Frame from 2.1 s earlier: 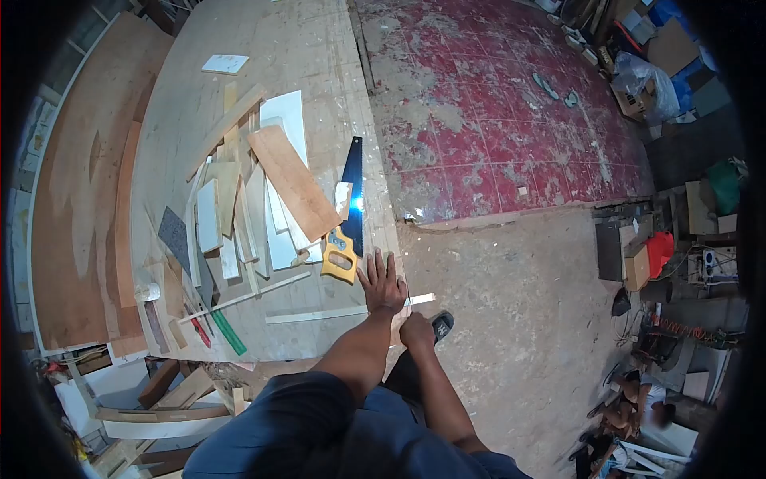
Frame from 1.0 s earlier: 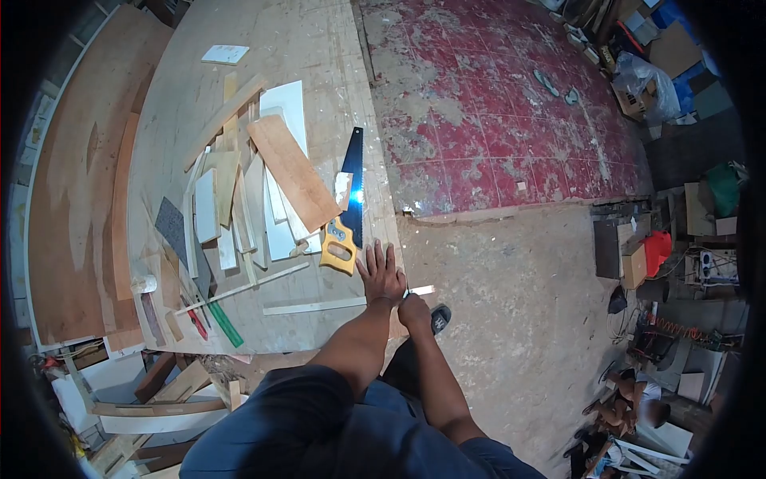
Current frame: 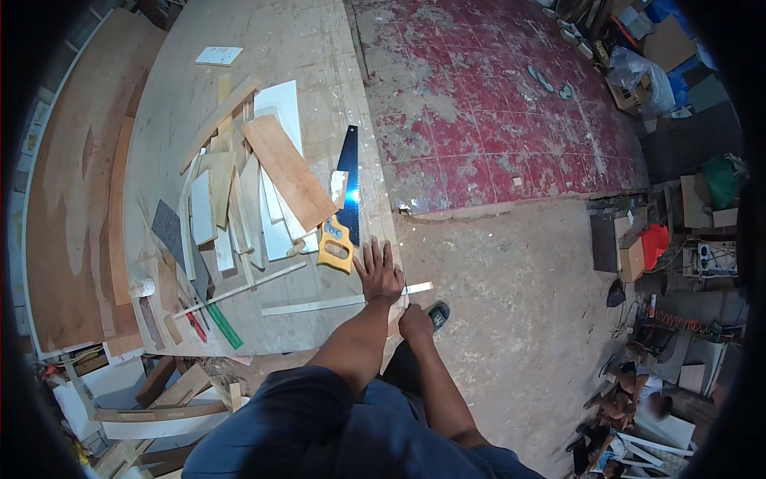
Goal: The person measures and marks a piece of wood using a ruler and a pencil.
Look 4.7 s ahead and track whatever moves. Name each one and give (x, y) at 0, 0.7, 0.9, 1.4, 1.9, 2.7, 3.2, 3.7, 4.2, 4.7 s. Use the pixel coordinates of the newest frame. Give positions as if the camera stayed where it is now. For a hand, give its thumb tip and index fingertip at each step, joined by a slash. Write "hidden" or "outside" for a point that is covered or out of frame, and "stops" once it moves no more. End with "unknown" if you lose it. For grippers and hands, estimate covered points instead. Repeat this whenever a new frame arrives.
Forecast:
narrow saw with black handle: (407, 293) (404, 279) (409, 295) (407, 277) (409, 291) (410, 290) (411, 290) (412, 291) (407, 279) (408, 279)

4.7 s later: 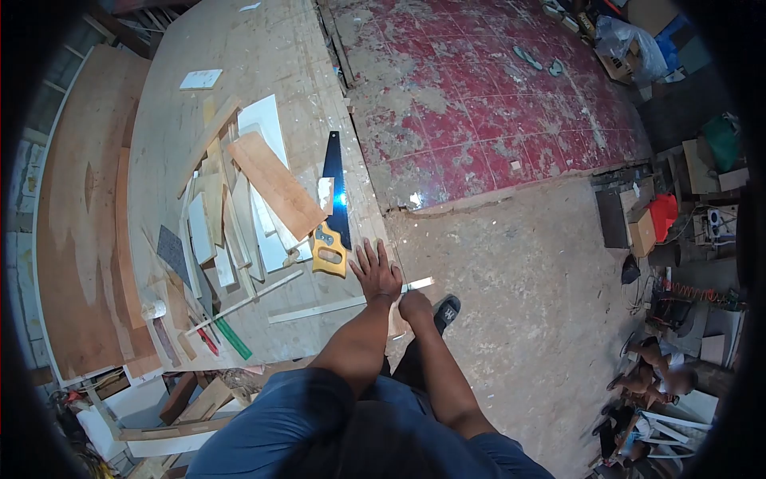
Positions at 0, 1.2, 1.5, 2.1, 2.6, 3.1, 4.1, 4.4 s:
narrow saw with black handle: (405, 278) (406, 280) (410, 291) (406, 283) (409, 286) (407, 297) (412, 297) (436, 306)
right hand: (406, 300)/(408, 302) (407, 304)/(409, 304) (410, 312)/(412, 313) (405, 295)/(410, 301) (406, 302)/(412, 303) (405, 313)/(412, 314) (413, 321)/(416, 323) (437, 340)/(445, 342)

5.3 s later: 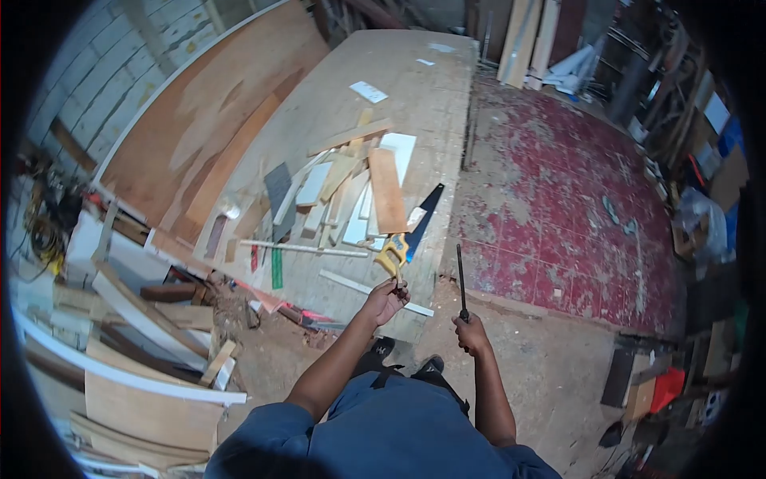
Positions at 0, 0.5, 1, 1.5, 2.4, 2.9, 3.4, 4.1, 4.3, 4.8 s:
long pale wooden strip: (371, 291) (371, 291) (371, 291) (375, 293) (421, 289) (428, 297) (421, 296) (397, 312) (394, 310) (369, 303)
narrow saw with black handle: (462, 287) (420, 275) (409, 250) (464, 289) (499, 238) (555, 218) (540, 210) (508, 216) (518, 216) (467, 229)
small pale wood offcut: (397, 285) (363, 295) (329, 291) (301, 287) stops
left hand: (395, 280)/(400, 280) (357, 295)/(361, 293) (313, 275)/(298, 270) (393, 304)/(400, 297) (430, 295)/(441, 281) (441, 303)/(444, 285) (434, 305)/(438, 287) (423, 320)/(431, 297) (420, 318)/(428, 295) (384, 302)/(392, 286)
right hand: (453, 318)/(459, 322) (419, 306)/(426, 309) (408, 281)/(414, 283) (450, 315)/(454, 315) (472, 295)/(475, 282) (505, 283)/(508, 268) (506, 268)/(507, 257) (491, 270)/(492, 259) (488, 269)/(489, 259) (447, 275)/(455, 279)

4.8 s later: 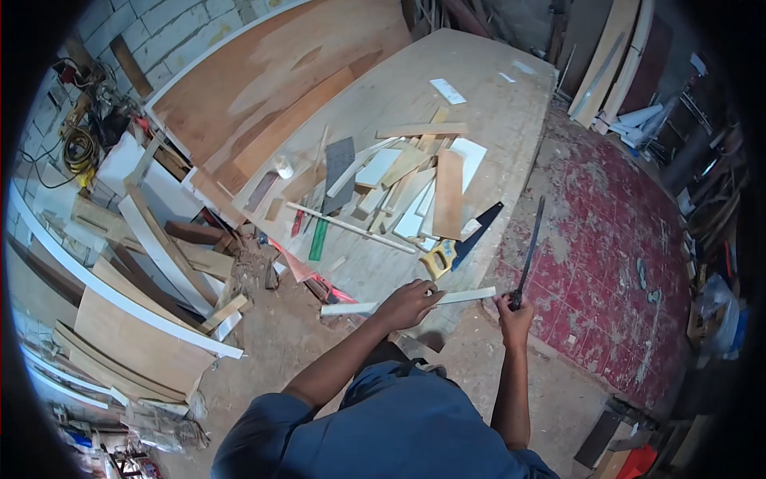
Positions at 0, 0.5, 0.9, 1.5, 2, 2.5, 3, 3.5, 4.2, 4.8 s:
long pale wooden strip: (409, 302) (391, 273) stops
narrow saw with black handle: (528, 257) (466, 274) (438, 265) (393, 254) (384, 258) (372, 256) (380, 253) (370, 250) (377, 251) (380, 252)
small pale wood offcut: (339, 263) (339, 263) (332, 261) (304, 226) (305, 173) (320, 155) stops
left hand: (432, 307)/(444, 293) (403, 284)/(415, 278) (338, 268)/(337, 252) (307, 220)/(303, 217) (305, 169)/(308, 169) (289, 230)/(289, 229) (279, 217)/(266, 210) (264, 208)/(274, 206) (279, 213)/(271, 201) (277, 219)/(262, 205)
right hand: (497, 296)/(503, 302) (453, 303)/(455, 308) (433, 293)/(435, 295) (399, 281)/(403, 282) (391, 281)/(398, 284) (394, 278)/(396, 270) (402, 269)/(404, 261) (388, 267)/(392, 261) (395, 267)/(399, 262) (401, 268)/(405, 262)

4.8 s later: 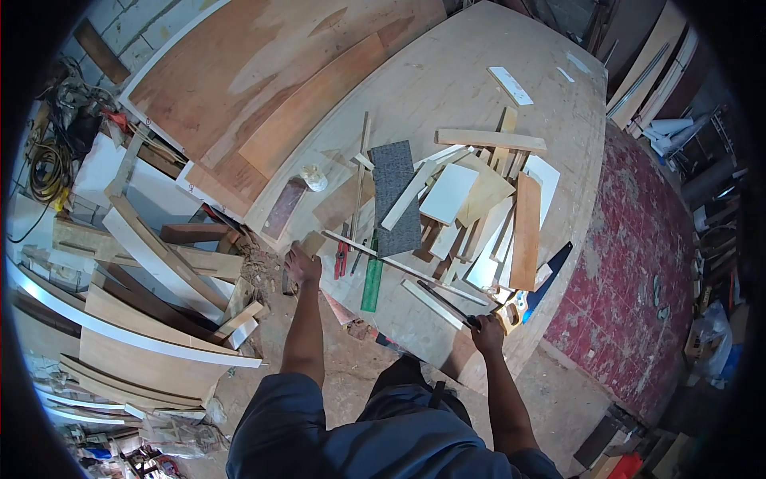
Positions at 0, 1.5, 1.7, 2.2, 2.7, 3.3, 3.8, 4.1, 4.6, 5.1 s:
long pale wooden strip: (449, 316) (476, 333) (484, 336) (484, 334) (492, 341) (503, 352) (500, 331) stops
narrow saw with black handle: (451, 307) (503, 337) stops
square grooved plywood board: (483, 189) (485, 188) (484, 183) (470, 147) (458, 147) (514, 169) (545, 208) (572, 278) (549, 312) (562, 310)
left hand: (315, 256)/(293, 239) (485, 223)/(478, 206) (481, 208)/(478, 201) (443, 160)/(439, 159) (426, 175)/(428, 168) (499, 231)/(514, 215) (524, 269)/(543, 257) (543, 343)/(563, 332) (569, 290)/(564, 271) (575, 282)/(573, 272)
right hand: (475, 327)/(479, 319) (504, 377)/(511, 362) (509, 375)/(515, 360) (517, 362)/(519, 349) (517, 360)/(518, 347) (515, 365)/(517, 352) (525, 351)/(529, 335) (602, 309)/(595, 296) (582, 327)/(578, 317) (592, 310)/(618, 285)

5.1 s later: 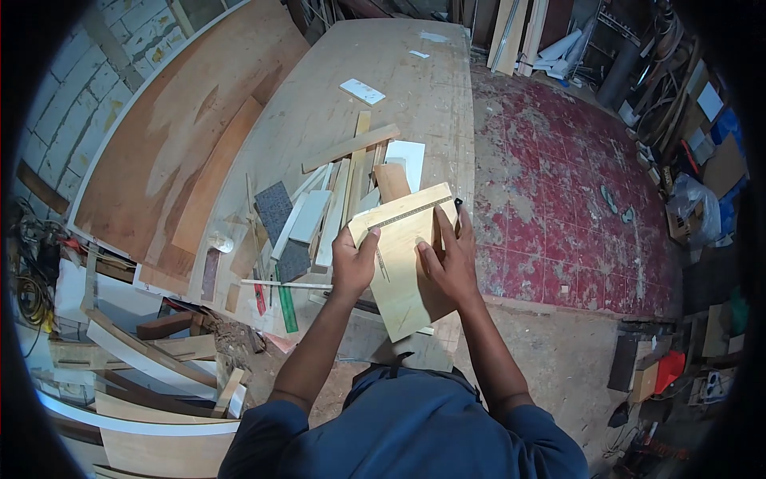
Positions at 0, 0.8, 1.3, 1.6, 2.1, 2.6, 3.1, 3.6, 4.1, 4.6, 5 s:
square grooved plywood board: (409, 260) (404, 264) (406, 266) (402, 266) (397, 279) (398, 285) (403, 297) (387, 307) (342, 267) (304, 241) (307, 239)
left hand: (376, 229)/(376, 222) (365, 241)/(371, 227) (370, 243)/(372, 231) (364, 243)/(365, 229) (352, 263)/(354, 253) (354, 266)/(350, 257) (352, 282)/(353, 280) (342, 282)/(343, 282) (325, 293)/(326, 282) (284, 260)/(280, 245) (277, 260)/(280, 260)
right hand: (424, 246)/(443, 209) (411, 249)/(422, 214) (415, 252)/(440, 213) (424, 253)/(444, 218) (434, 283)/(433, 279) (438, 292)/(433, 281) (443, 301)/(438, 293) (425, 319)/(422, 314) (379, 282)/(379, 278) (412, 263)/(421, 253) (417, 259)/(430, 245)

